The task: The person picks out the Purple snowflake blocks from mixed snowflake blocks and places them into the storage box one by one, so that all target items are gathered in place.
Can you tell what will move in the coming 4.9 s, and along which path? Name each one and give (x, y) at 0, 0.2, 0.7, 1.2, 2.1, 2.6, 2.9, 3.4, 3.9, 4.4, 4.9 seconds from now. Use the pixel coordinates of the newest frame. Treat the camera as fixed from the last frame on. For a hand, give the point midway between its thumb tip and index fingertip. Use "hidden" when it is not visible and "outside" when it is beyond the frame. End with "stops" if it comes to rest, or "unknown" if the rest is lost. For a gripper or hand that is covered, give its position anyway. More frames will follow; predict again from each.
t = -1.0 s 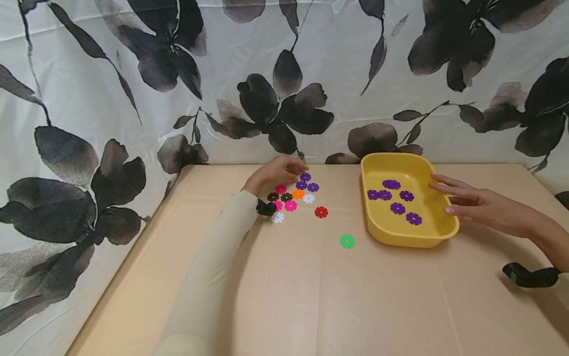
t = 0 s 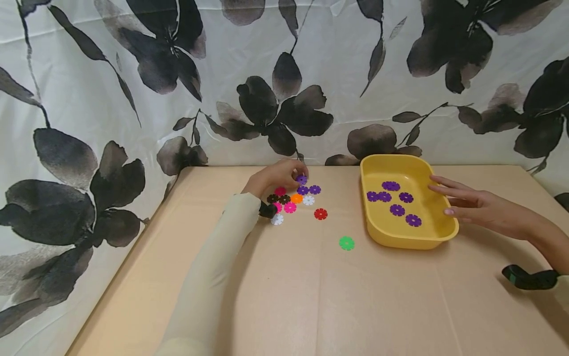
purple snowflake block: (301, 179) (301, 179) (302, 171) (314, 174) (327, 177) (331, 178) (335, 180) (342, 179) (347, 183) (356, 186) (367, 186)
left hand: (303, 184) (302, 182) (302, 172) (314, 173) (328, 178) (332, 180) (336, 181) (342, 181) (347, 185) (357, 188) (369, 188)

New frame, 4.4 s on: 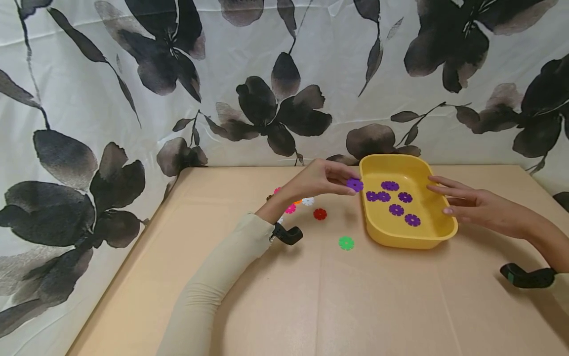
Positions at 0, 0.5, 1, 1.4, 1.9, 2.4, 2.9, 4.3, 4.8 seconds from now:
purple snowflake block: (355, 185) (366, 185) (374, 185) (378, 183) (385, 180) (390, 181) (395, 185) (416, 185) (413, 188)
left hand: (356, 187) (368, 187) (376, 186) (380, 185) (386, 181) (392, 183) (397, 187) (420, 186) (418, 190)

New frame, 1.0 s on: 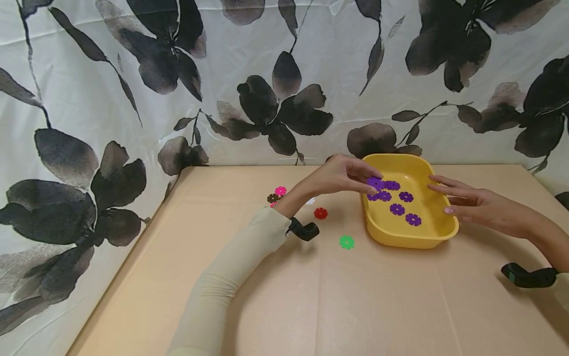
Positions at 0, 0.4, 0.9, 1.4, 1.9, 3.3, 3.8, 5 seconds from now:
purple snowflake block: (375, 184) (379, 182) (385, 179) (391, 180) (396, 184) (417, 184) (414, 188) (415, 205)
left hand: (377, 186) (381, 184) (387, 180) (393, 183) (398, 187) (421, 185) (419, 190) (410, 186)

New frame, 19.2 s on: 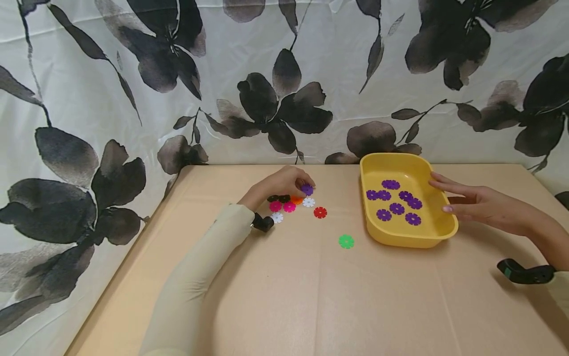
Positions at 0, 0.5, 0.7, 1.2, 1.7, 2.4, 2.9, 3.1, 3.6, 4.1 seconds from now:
purple snowflake block: (307, 189) (313, 182) (319, 179) (337, 177) (351, 176) (362, 173) (370, 167) (371, 165) (372, 155) (372, 149)
left hand: (309, 193) (315, 184) (319, 181) (337, 179) (351, 177) (364, 175) (373, 169) (374, 167) (374, 156) (375, 151)

